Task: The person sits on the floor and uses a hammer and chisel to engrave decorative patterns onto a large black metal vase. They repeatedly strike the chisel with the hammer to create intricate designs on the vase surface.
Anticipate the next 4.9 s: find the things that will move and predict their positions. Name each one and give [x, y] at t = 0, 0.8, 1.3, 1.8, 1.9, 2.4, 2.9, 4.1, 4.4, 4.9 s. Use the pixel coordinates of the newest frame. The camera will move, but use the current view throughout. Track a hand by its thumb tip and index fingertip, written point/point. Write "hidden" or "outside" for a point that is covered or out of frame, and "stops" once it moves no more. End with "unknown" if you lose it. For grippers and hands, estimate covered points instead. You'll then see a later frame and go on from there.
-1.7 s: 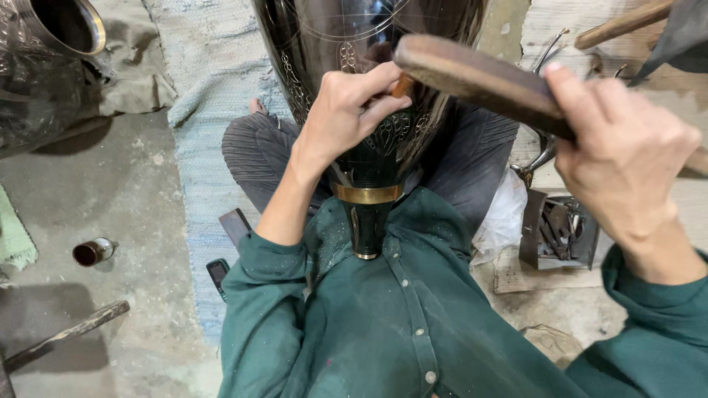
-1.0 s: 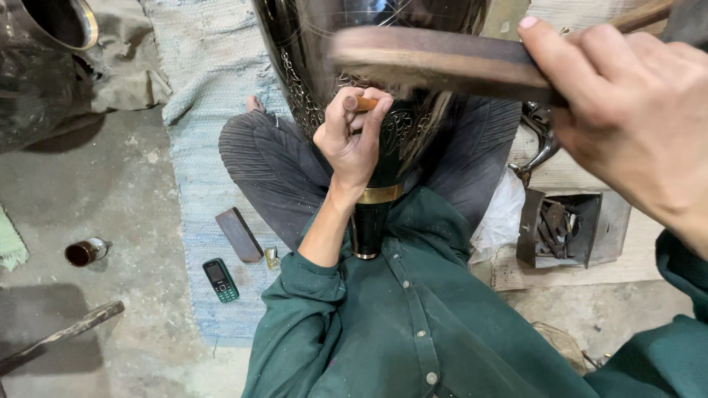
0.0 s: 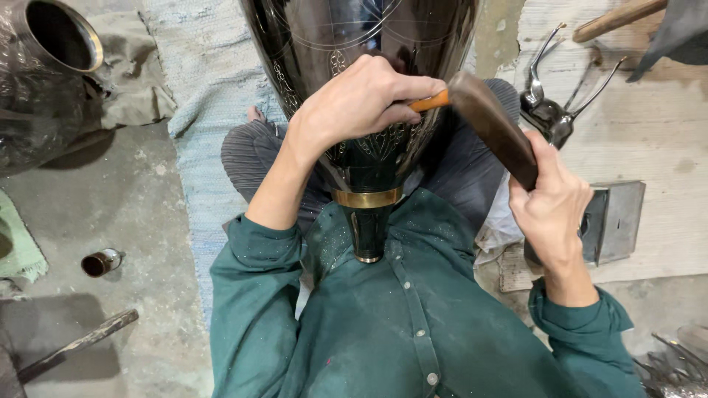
flat wooden mallet stick: [509, 149] [515, 169] [494, 163] [537, 84] [570, 64] [543, 62] [541, 87] [483, 77] [471, 84] [510, 44]
orange-handled chisel: [423, 103] [362, 43] [371, 79] [372, 81] [375, 82] [385, 90] hidden hidden hidden [346, 109]
left hand: [417, 116]/[443, 85] [386, 66]/[361, 14] [386, 84]/[365, 58] [386, 86]/[367, 53] [387, 86]/[374, 58] [395, 93]/[390, 75] [392, 107]/[386, 91] [361, 114]/[349, 107] [364, 117]/[352, 110] [366, 100]/[340, 99]
right hand: [520, 166]/[528, 130] [479, 185]/[500, 174] [471, 180]/[484, 163] [554, 100]/[563, 65] [573, 98]/[581, 48] [595, 76]/[581, 41] [606, 98]/[574, 53] [573, 40]/[523, 13] [578, 41]/[519, 15] [590, 30]/[568, 10]

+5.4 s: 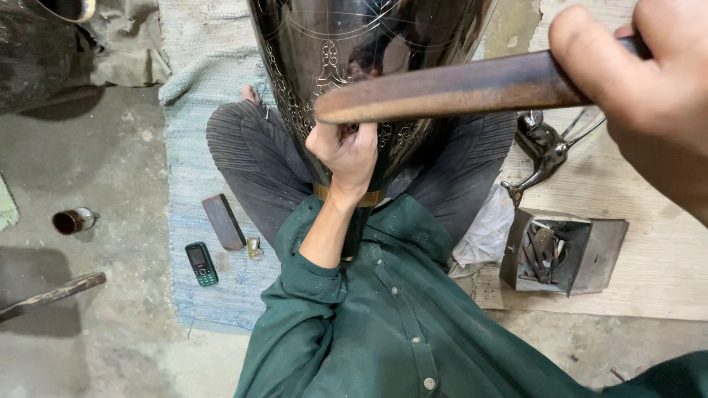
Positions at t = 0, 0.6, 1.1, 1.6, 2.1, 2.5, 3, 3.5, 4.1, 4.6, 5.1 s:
flat wooden mallet stick: [520, 82] [493, 68] [527, 82] [561, 119] [579, 109] [544, 166] [501, 159] [563, 147] [537, 125] [496, 127] [508, 113]
orange-handled chisel: hidden hidden hidden [441, 77] [432, 76] [452, 90] [410, 79] [416, 100] [417, 95] [411, 91] [405, 86]
left hand: [367, 103]/[351, 94] [377, 93]/[359, 85] [389, 91]/[382, 82] [439, 95]/[458, 62] [435, 95]/[445, 59] [443, 106]/[465, 77] [413, 98]/[423, 57] [413, 114]/[432, 84] [418, 111]/[433, 81] [377, 110]/[373, 101] [382, 107]/[380, 99]
right hand: [603, 67]/[573, 31] [597, 71]/[567, 32] [620, 94]/[584, 52] [567, 138]/[583, 110] [574, 131]/[598, 99] [521, 176]/[541, 163] [501, 174]/[515, 149] [549, 156]/[574, 133] [563, 148]/[567, 125] [567, 127]/[548, 86] [578, 134]/[567, 88]

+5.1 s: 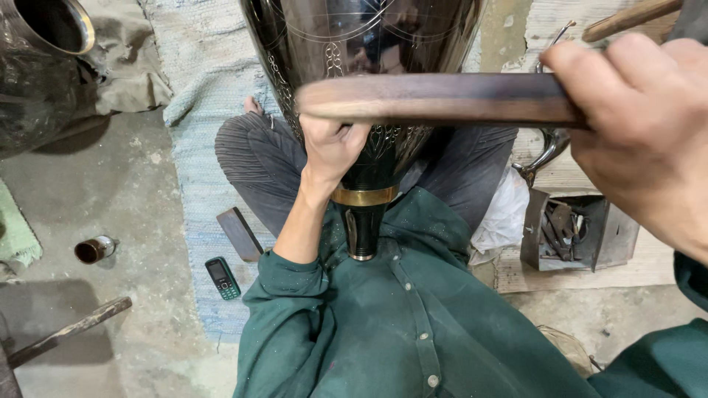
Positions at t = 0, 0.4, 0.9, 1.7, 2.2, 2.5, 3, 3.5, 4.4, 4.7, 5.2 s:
flat wooden mallet stick: [498, 99] [560, 92] [585, 121] [517, 185] [508, 179] [515, 165] [577, 90] [503, 113] [468, 139] [473, 131] [505, 95]
orange-handled chisel: [390, 84] [384, 81] [410, 94] [441, 118] [436, 114] [382, 85] [386, 97] [372, 110] [351, 128] [357, 121] [335, 118]
left hand: [371, 107]/[369, 99] [398, 88]/[379, 48] [417, 104]/[421, 77] [429, 127]/[467, 107] [426, 119]/[460, 102] [393, 90]/[387, 58] [393, 103]/[390, 76] [365, 118]/[358, 111] [374, 116]/[373, 107] [382, 116]/[371, 107] [354, 102]/[338, 100]
right hand: [574, 112]/[554, 67] [564, 125]/[579, 93] [546, 134]/[573, 114] [487, 191]/[509, 176] [500, 191]/[516, 172] [501, 179]/[523, 157] [582, 125]/[589, 91] [585, 100]/[548, 75] [553, 109]/[507, 73] [560, 103]/[517, 76] [589, 110]/[567, 72]

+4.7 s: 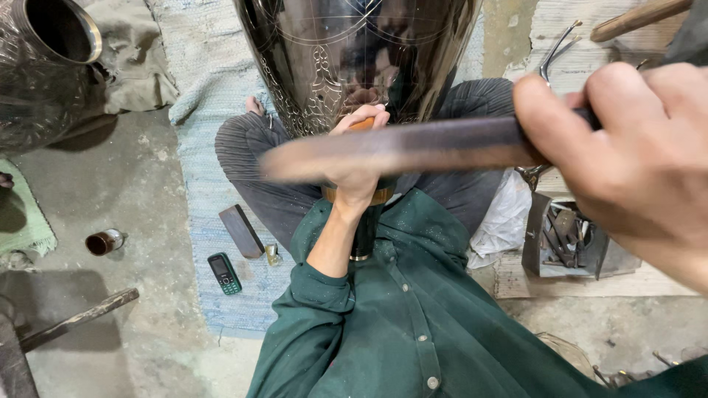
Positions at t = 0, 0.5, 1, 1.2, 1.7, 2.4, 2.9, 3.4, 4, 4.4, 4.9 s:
flat wooden mallet stick: [476, 144] [514, 103] [514, 87] [518, 100] [582, 75] [621, 77] [550, 100] [540, 118] [482, 182] [469, 213] [469, 213]
orange-handled chisel: [362, 124] [340, 120] [366, 107] [377, 102] [408, 86] [404, 96] hidden hidden [257, 104] [257, 96] [268, 87]
large glossy black vase with brass band: [360, 63] [360, 63] [360, 63] [360, 63] [360, 63] [360, 63] [360, 63] [360, 63] [360, 63] [360, 63] [388, 44]
left hand: [388, 119]/[377, 110] [360, 104]/[343, 102] [377, 104]/[367, 107] [381, 112]/[375, 111] [413, 100]/[411, 75] [414, 104]/[408, 85] [419, 109]/[408, 103] [396, 99]/[389, 89] [272, 105]/[269, 101] [269, 96]/[267, 92] [280, 87]/[280, 81]
right hand: [571, 114]/[525, 85] [605, 118]/[581, 79] [616, 93]/[590, 57] [616, 103]/[584, 56] [588, 110]/[592, 75] [592, 119]/[608, 81] [570, 118]/[578, 84] [571, 148]/[567, 116] [462, 199]/[495, 176] [458, 175]/[479, 149] [517, 53]/[486, 43]

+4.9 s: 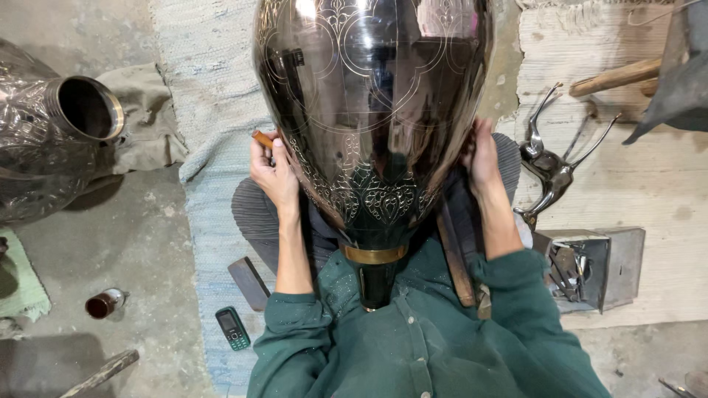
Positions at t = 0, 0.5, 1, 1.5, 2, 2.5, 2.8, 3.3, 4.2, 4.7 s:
flat wooden mallet stick: [452, 250] [452, 250] [452, 250] [480, 232] [531, 188] [540, 169] [555, 183] [530, 200] [523, 211] [533, 184]
orange-handled chisel: [265, 140] [275, 136] [279, 145] [330, 136] [395, 119] [413, 125] [426, 129] [435, 145] [432, 153] [371, 116]
large glossy black vase with brass band: [373, 107] [377, 102] [378, 99] [379, 131] stops
left hand: [277, 140]/[277, 135] [280, 139]/[283, 142] [284, 147]/[280, 148] [351, 148]/[339, 123] [406, 132]/[403, 93] [416, 141]/[418, 102] [424, 146]/[438, 108] [428, 156]/[457, 126] [423, 166]/[450, 139] [386, 122]/[373, 93]
right hand: [484, 110]/[458, 100] [490, 92]/[458, 70] [451, 188]/[469, 163] [471, 214]/[483, 195] [498, 210]/[516, 197] [573, 167]/[574, 149] [550, 182]/[570, 150] [535, 205]/[547, 185] [526, 212]/[540, 197] [507, 206]/[542, 161]

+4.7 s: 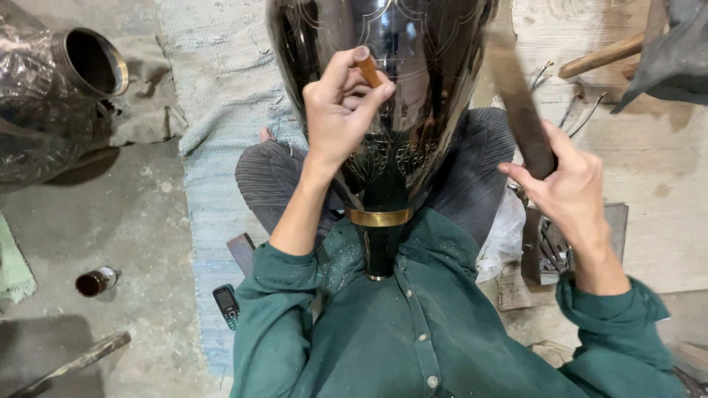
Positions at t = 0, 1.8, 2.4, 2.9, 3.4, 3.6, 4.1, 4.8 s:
flat wooden mallet stick: [529, 130] hidden [502, 80] [508, 138] [531, 121] [528, 134] [553, 153] [560, 166]
orange-handled chisel: [372, 75] [363, 94] [383, 88] [401, 83] [427, 90] [432, 94] [432, 107] [431, 115]
left hand: [386, 82]/[374, 51] [381, 92]/[363, 81] [377, 94]/[361, 83] [409, 99]/[412, 59] [424, 107]/[443, 68] [426, 110]/[451, 75] [427, 119]/[456, 90] [420, 125]/[448, 99]

